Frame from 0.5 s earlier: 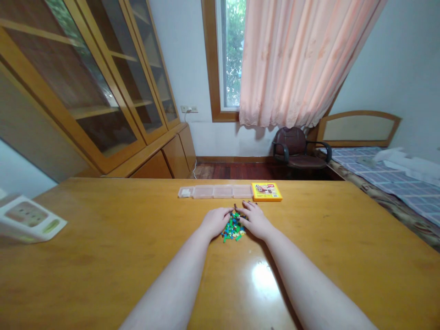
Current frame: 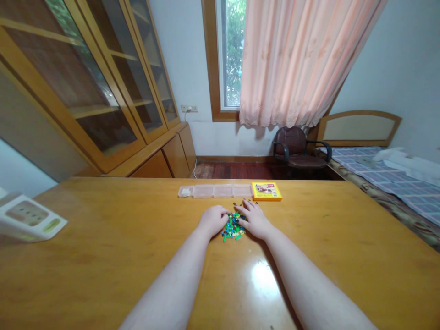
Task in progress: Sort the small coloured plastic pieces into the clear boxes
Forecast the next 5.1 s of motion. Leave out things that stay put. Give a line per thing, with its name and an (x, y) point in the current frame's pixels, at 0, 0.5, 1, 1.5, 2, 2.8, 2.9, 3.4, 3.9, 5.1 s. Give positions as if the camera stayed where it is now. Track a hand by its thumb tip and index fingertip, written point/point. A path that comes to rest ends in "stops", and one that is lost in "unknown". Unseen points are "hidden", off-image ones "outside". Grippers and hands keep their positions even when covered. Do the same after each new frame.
right hand: (238, 221)/(236, 207) (238, 221)/(236, 212) (238, 222)/(235, 213) (238, 219)/(237, 214) (237, 221)/(236, 210) (245, 219)/(236, 216) (244, 220)/(235, 216) (246, 217)/(238, 218) (242, 214)/(239, 217) (243, 212)/(240, 214)

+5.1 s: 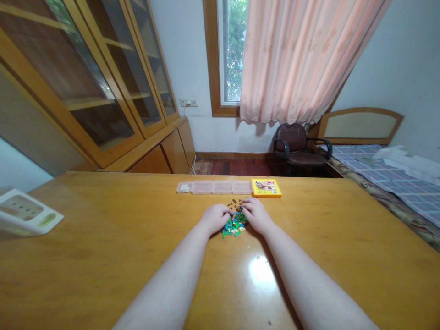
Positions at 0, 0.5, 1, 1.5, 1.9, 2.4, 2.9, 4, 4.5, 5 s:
right hand: (242, 208)/(239, 210) (241, 214)/(237, 215) (240, 219)/(233, 218) (240, 213)/(236, 210) (240, 211)/(243, 220) (239, 211)/(239, 215) (240, 211)/(240, 215) (242, 207)/(244, 215) (242, 206)/(244, 215) (239, 212)/(241, 219)

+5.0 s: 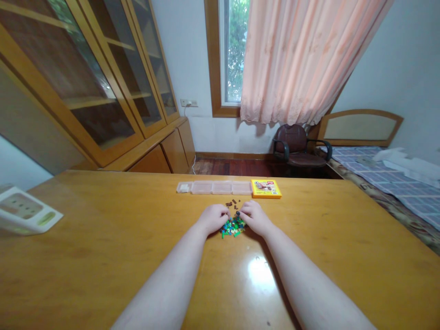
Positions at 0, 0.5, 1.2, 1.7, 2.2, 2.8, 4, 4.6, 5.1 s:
left hand: (226, 216)/(230, 220) (226, 214)/(227, 219) (224, 209)/(227, 211) (223, 210)/(227, 210) (228, 214)/(232, 216) (225, 213)/(231, 212) (224, 211)/(228, 210) (225, 213)/(231, 209) (225, 213)/(231, 207)
right hand: (239, 213)/(241, 220) (234, 224)/(229, 220) (239, 215)/(234, 213) (239, 215)/(234, 214) (239, 214)/(235, 215) (240, 213)/(235, 212) (240, 211)/(236, 210) (247, 204)/(243, 208) (241, 209)/(238, 214)

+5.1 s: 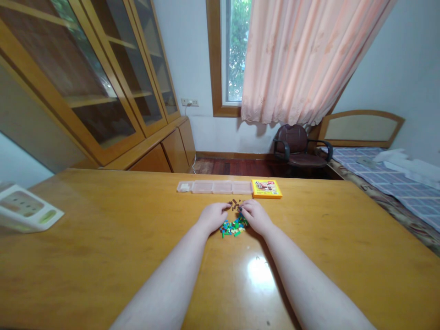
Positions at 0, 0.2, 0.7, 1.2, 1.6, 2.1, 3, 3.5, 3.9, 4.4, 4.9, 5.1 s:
left hand: (225, 213)/(231, 207) (223, 209)/(228, 205) (221, 206)/(225, 204) (220, 206)/(224, 203) (219, 204)/(223, 200) (224, 204)/(225, 206) (226, 205)/(225, 212) (226, 205)/(223, 213) (229, 208)/(226, 215) (228, 207)/(227, 214) (229, 209)/(229, 214) (231, 210)/(229, 217)
right hand: (241, 209)/(238, 214) (236, 218)/(231, 219) (232, 224)/(226, 219) (222, 243)/(216, 220) (223, 244)/(213, 234) (240, 208)/(236, 210) (239, 212)/(234, 211) (237, 219)/(230, 211) (237, 216)/(232, 212) (237, 217)/(231, 213) (240, 212)/(236, 214) (239, 212)/(235, 214)

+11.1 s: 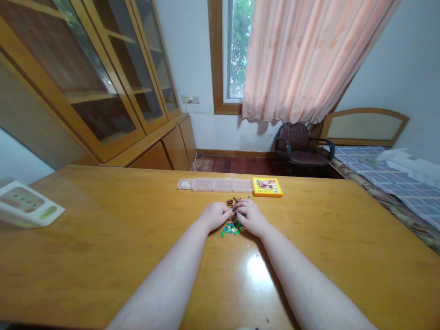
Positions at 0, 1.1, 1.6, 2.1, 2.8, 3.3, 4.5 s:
left hand: (232, 211)/(228, 220) (230, 206)/(227, 215) (230, 206)/(227, 214) (229, 205)/(227, 214) (227, 204)/(227, 212) (227, 204)/(227, 212) (233, 214)/(229, 220)
right hand: (236, 214)/(232, 217) (236, 214)/(231, 215) (240, 208)/(236, 211) (234, 219)/(233, 225) (235, 216)/(232, 221) (236, 212)/(231, 213) (250, 198)/(245, 204)

